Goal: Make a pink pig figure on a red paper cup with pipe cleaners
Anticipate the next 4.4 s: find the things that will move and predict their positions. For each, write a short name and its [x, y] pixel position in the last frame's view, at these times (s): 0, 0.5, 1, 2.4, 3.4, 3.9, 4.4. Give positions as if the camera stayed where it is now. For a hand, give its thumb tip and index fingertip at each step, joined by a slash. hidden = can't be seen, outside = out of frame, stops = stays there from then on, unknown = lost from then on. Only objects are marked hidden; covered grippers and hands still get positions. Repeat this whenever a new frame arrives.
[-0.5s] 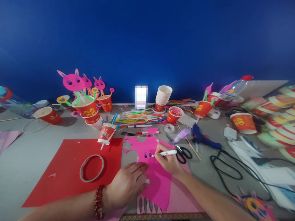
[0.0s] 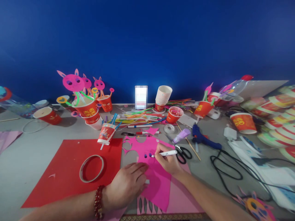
white acrylic marker: [166, 153] [166, 153] [167, 153] [166, 153] [167, 153] [170, 154] [169, 164]
left hand: [147, 183]/[148, 178] [147, 183]/[148, 178] [147, 183]/[148, 177] [147, 183]/[147, 179] [147, 183]/[147, 179] [142, 172]/[148, 169] [142, 169]/[147, 167]
right hand: [156, 153]/[160, 158] [156, 152]/[160, 157] [156, 152]/[160, 157] [156, 152]/[159, 157] [157, 152]/[160, 157] [158, 151]/[159, 153] [155, 162]/[159, 166]

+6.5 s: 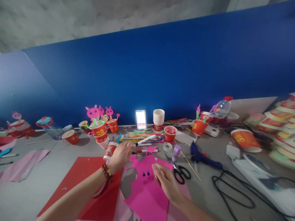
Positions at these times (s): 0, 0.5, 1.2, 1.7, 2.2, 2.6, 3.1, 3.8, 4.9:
black pen with clear barrel: hidden hidden hidden hidden [148, 152] [159, 170] [191, 162] [160, 175] [161, 176]
left hand: [134, 147]/[134, 151] [139, 149]/[141, 147] [133, 160]/[136, 159] [137, 155]/[139, 153] [144, 157]/[144, 157] [145, 170]/[143, 171] [128, 182]/[129, 184] [141, 198]/[145, 195] [141, 200]/[144, 195]
right hand: [154, 164]/[158, 180] [155, 162]/[159, 179] [152, 163]/[157, 175] [149, 165]/[157, 177] [151, 163]/[154, 171] [154, 165]/[152, 170] [173, 160]/[171, 165] [149, 172]/[150, 174] [151, 173]/[152, 177]

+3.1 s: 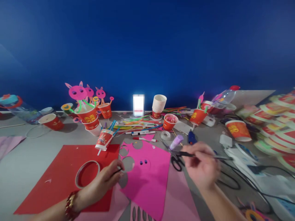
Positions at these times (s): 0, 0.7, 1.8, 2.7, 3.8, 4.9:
black pen with clear barrel: [203, 156] [159, 162] [159, 162] stops
left hand: [126, 173]/[127, 174] [140, 186]/[143, 182] [140, 187]/[143, 182] [140, 185]/[143, 182] stops
right hand: [182, 153]/[180, 158] [149, 161]/[150, 162] [150, 161]/[152, 166] [151, 161]/[153, 165] [152, 160]/[155, 165] [153, 159]/[156, 165]

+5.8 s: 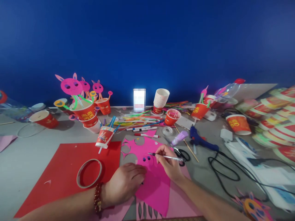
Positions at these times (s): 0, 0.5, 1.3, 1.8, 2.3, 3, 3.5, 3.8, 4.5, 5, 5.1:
black pen with clear barrel: [168, 157] [172, 170] [161, 186] [157, 187] [173, 185] [142, 129] [129, 134] stops
white marker with red cap: [147, 135] [147, 135] [147, 135] [147, 135] [147, 135] [147, 135] [153, 140] [162, 158] [172, 188] [185, 170] [171, 166]
left hand: [142, 181]/[146, 182] [140, 172]/[144, 174] [145, 181]/[146, 181] [146, 190]/[149, 179] [159, 181]/[160, 178] [138, 135]/[141, 133] [142, 142]/[144, 141] [149, 161]/[149, 160] [154, 199]/[144, 216] [138, 197]/[136, 194] [146, 198]/[144, 191]
right hand: [157, 154]/[158, 157] [158, 167]/[160, 171] [149, 185]/[145, 184] [152, 182]/[167, 186] unknown

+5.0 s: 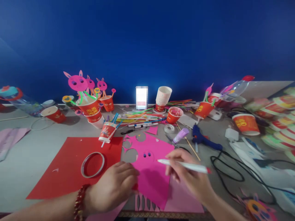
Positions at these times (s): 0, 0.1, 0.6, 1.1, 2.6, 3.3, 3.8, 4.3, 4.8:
white marker with red cap: [184, 166] [171, 161] [167, 158] [165, 159] [168, 155] [161, 157] stops
left hand: [137, 187]/[135, 185] [145, 189]/[143, 184] [145, 183]/[144, 179] [146, 184]/[144, 178] [146, 186]/[144, 178] [146, 184]/[144, 178] stops
right hand: [174, 160]/[172, 166] [160, 160]/[160, 162] [157, 155]/[158, 161] [156, 156]/[156, 161] [159, 153]/[160, 157] [152, 155]/[154, 161] stops

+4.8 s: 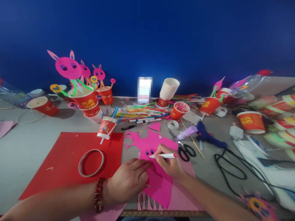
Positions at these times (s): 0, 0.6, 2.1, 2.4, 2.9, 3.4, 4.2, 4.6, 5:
white marker with red cap: [164, 156] [163, 156] [168, 152] [170, 150] [173, 174] [165, 190] [169, 188] [156, 122] [156, 126]
left hand: [150, 183]/[147, 177] [151, 184]/[147, 177] [150, 185]/[147, 177] [149, 182]/[148, 176] [147, 180]/[152, 168] [148, 194]/[145, 185] [155, 182]/[144, 176] [150, 126]/[146, 124] [147, 137]/[146, 136]
right hand: [156, 154]/[158, 160] [155, 155]/[157, 160] [160, 149]/[161, 155] [161, 147]/[162, 150] [161, 171]/[162, 177] [156, 190]/[153, 185] [162, 182]/[167, 184] [177, 171]/[175, 158] [175, 181]/[170, 169]

